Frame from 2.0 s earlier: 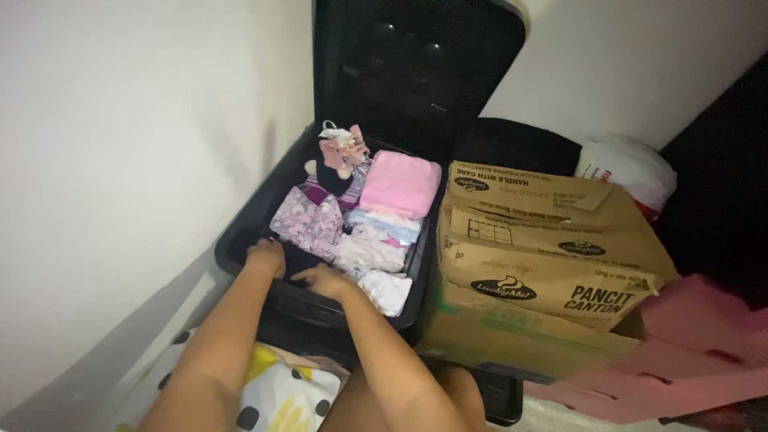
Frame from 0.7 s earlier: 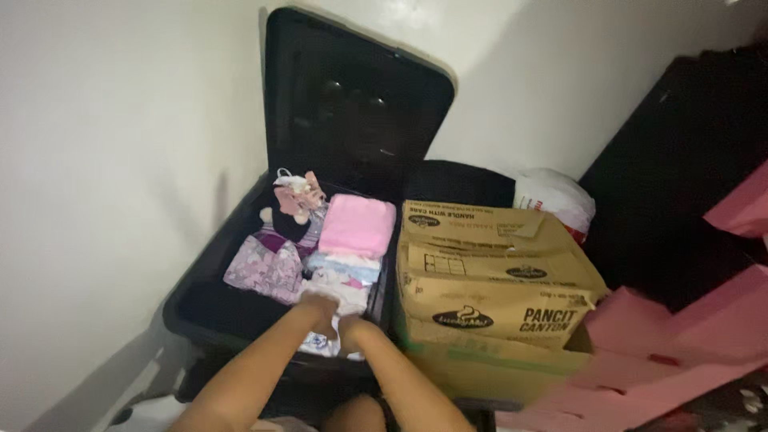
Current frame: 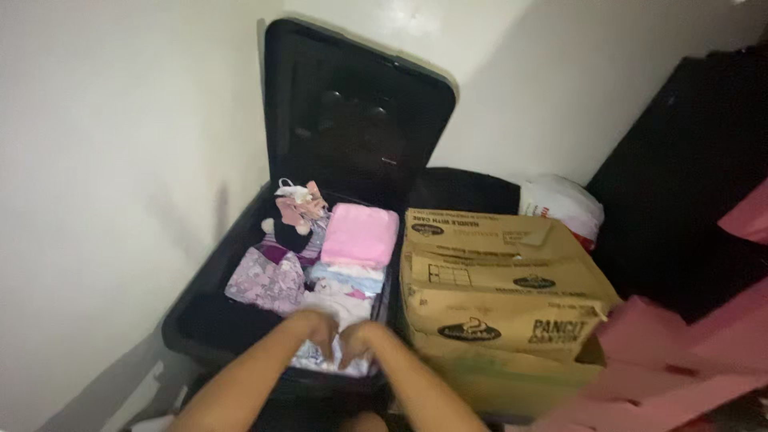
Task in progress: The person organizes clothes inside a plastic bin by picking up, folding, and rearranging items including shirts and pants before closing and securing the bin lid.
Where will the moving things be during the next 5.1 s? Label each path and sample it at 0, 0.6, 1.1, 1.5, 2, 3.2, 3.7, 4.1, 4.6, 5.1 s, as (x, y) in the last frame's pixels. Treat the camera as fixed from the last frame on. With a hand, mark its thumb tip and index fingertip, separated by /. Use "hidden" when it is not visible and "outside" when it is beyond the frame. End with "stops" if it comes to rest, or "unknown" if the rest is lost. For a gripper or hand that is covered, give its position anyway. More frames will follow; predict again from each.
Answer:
black plastic bin lid: (353, 114) (353, 114) (353, 114) (353, 114) (353, 114) (364, 131) (349, 143) (355, 138) (345, 162) (326, 204)
left hand: (321, 360)/(322, 341) (324, 198)/(309, 180) (330, 227)/(319, 210) (325, 233)/(313, 214) (378, 215)/(367, 199) (368, 66)/(378, 50) unknown
right hand: (342, 363)/(354, 359) (372, 228)/(400, 215) (338, 239)/(362, 221) (339, 243)/(363, 225) (383, 214)/(396, 214) (395, 222)/(408, 213) (402, 227)/(404, 220) (391, 224)/(389, 218) (404, 221)/(403, 222) (431, 207)/(414, 219)

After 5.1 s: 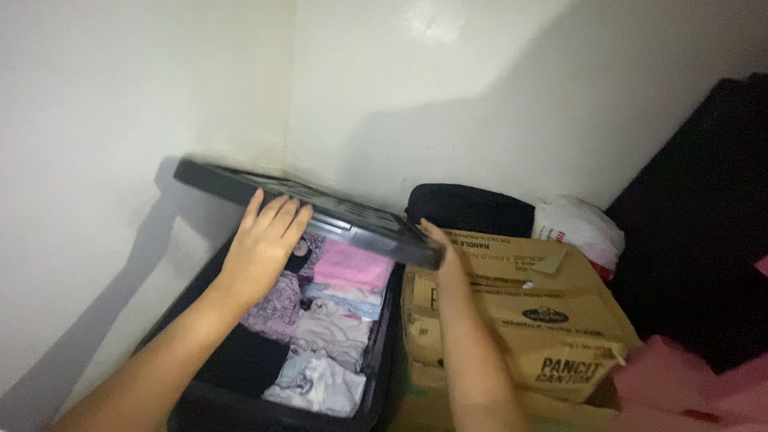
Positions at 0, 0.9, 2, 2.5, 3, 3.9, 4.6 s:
black plastic bin lid: (318, 210) (314, 239) (304, 268) (299, 268) (298, 298) (271, 330) (271, 330)
left hand: (292, 239)/(307, 205) (204, 226)/(201, 222) (179, 331)/(141, 343) (186, 334)/(149, 332) (305, 239)/(295, 216) (323, 177)/(311, 183) (312, 185)/(310, 187)
right hand: (433, 214)/(415, 226) (396, 265)/(390, 274) (375, 337)/(393, 321) (379, 335)/(400, 329) (342, 269)/(362, 252) (352, 188)/(361, 200) (349, 197)/(357, 200)

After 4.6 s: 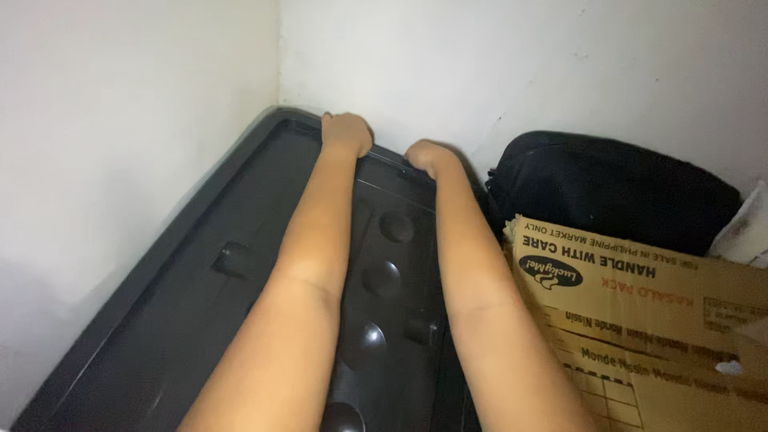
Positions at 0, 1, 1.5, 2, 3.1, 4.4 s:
left hand: (359, 136)/(357, 138) (379, 141)/(367, 145) (386, 144)/(369, 151) (349, 277)/(332, 237) outside/(197, 418) outside
right hand: (410, 157)/(419, 159) (402, 154)/(404, 158) (403, 154)/(404, 157) (364, 253)/(375, 223) outside outside

